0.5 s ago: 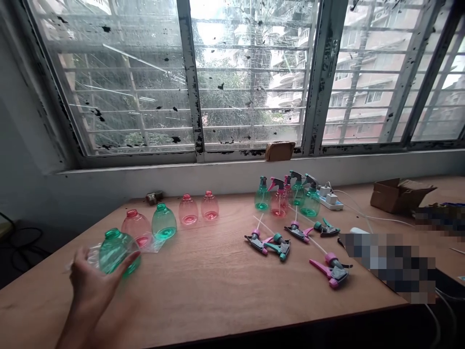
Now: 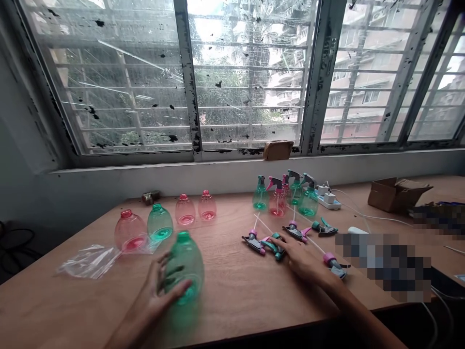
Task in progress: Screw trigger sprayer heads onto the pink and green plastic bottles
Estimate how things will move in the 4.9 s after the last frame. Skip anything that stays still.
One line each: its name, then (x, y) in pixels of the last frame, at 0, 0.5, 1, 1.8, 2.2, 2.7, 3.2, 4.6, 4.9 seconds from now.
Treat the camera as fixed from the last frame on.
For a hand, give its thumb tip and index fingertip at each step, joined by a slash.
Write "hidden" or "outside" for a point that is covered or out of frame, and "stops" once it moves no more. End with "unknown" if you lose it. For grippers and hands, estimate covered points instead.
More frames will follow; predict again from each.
large green plastic bottle: (184, 269) (220, 281) (219, 289) (242, 283) (243, 285) (241, 287) (240, 286) (243, 293) (243, 291)
teal and grey trigger sprayer: (276, 247) (310, 251) (310, 255) (293, 257) (295, 265) (296, 270) (294, 276) (295, 271) (295, 271)
left hand: (185, 271)/(171, 252) (210, 279)/(214, 267) (202, 271)/(215, 268) (242, 287)/(231, 263) (239, 286)/(228, 263) (242, 311)/(225, 258) (231, 286)/(222, 257) (246, 327)/(223, 258) (232, 293)/(224, 259)
right hand: (294, 260)/(269, 241) (293, 248)/(293, 250) (303, 255)/(311, 273) (285, 260)/(277, 265) (275, 273)/(273, 266) (272, 280)/(276, 274) (269, 290)/(270, 281) (274, 284)/(276, 283) (274, 285)/(276, 282)

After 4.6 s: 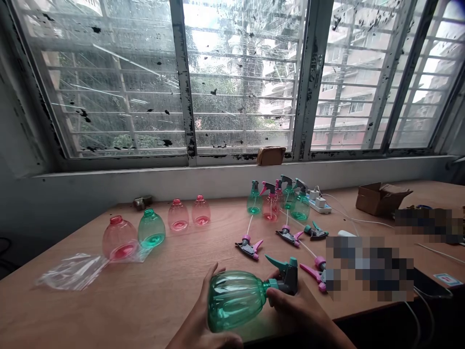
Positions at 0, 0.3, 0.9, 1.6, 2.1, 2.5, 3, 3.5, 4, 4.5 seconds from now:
large green plastic bottle: (237, 300) (237, 298) (237, 298) (237, 299) (237, 300) (237, 300) (240, 302) (242, 294) stops
teal and grey trigger sprayer: (288, 275) (288, 275) (289, 276) (291, 278) (292, 279) (292, 279) (295, 279) stops
left hand: (238, 336)/(217, 264) (225, 300)/(217, 266) (234, 325)/(220, 266) (234, 330)/(219, 267) (234, 332)/(222, 271) (217, 291)/(221, 270) (233, 336)/(220, 270) (212, 286)/(227, 270) (220, 293)/(221, 268) (221, 302)/(218, 263)
right hand: (267, 289)/(269, 289) (267, 290)/(270, 287) (267, 291)/(270, 290) (268, 291)/(271, 287) (268, 293)/(271, 288) (268, 292)/(270, 289) (271, 291)/(274, 287) (275, 286)/(277, 280) stops

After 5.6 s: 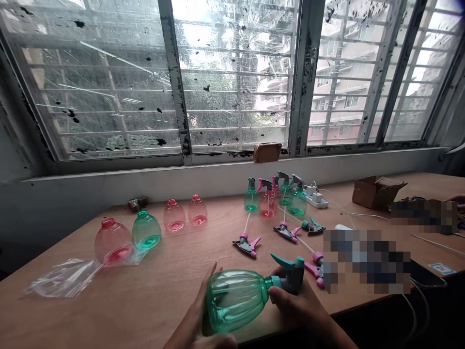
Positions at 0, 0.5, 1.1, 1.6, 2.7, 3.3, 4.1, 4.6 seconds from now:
left hand: (230, 336)/(216, 265) (230, 329)/(217, 263) (227, 341)/(221, 271) (229, 326)/(220, 267) (228, 318)/(217, 267) (231, 331)/(217, 267) (227, 326)/(219, 267) (230, 321)/(217, 264)

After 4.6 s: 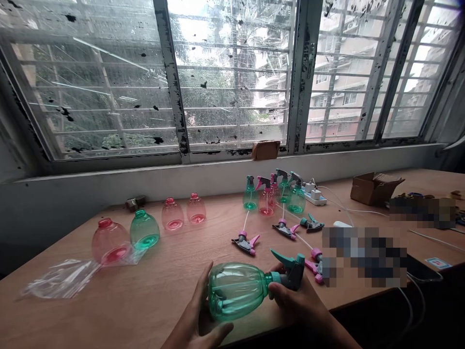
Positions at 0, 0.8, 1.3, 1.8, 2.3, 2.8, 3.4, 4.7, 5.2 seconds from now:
left hand: (228, 319)/(215, 263) (218, 300)/(217, 265) (224, 311)/(217, 266) (224, 308)/(212, 263) (222, 307)/(215, 264) (222, 301)/(221, 265) (224, 315)/(214, 265) (221, 310)/(214, 264) (219, 303)/(214, 263)

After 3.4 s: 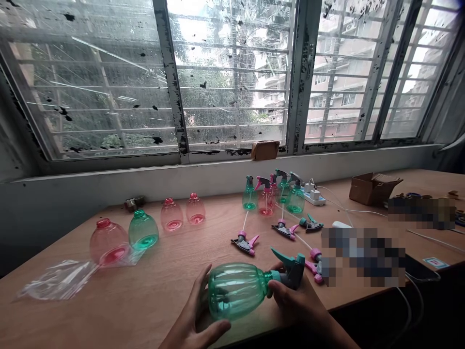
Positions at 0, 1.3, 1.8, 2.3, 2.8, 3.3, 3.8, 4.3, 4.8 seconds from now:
left hand: (223, 316)/(213, 265) (220, 310)/(213, 265) (218, 304)/(214, 264) (219, 311)/(214, 265) (216, 305)/(215, 264) (219, 302)/(219, 268) (222, 309)/(214, 263) (225, 319)/(220, 269) (220, 311)/(215, 270)

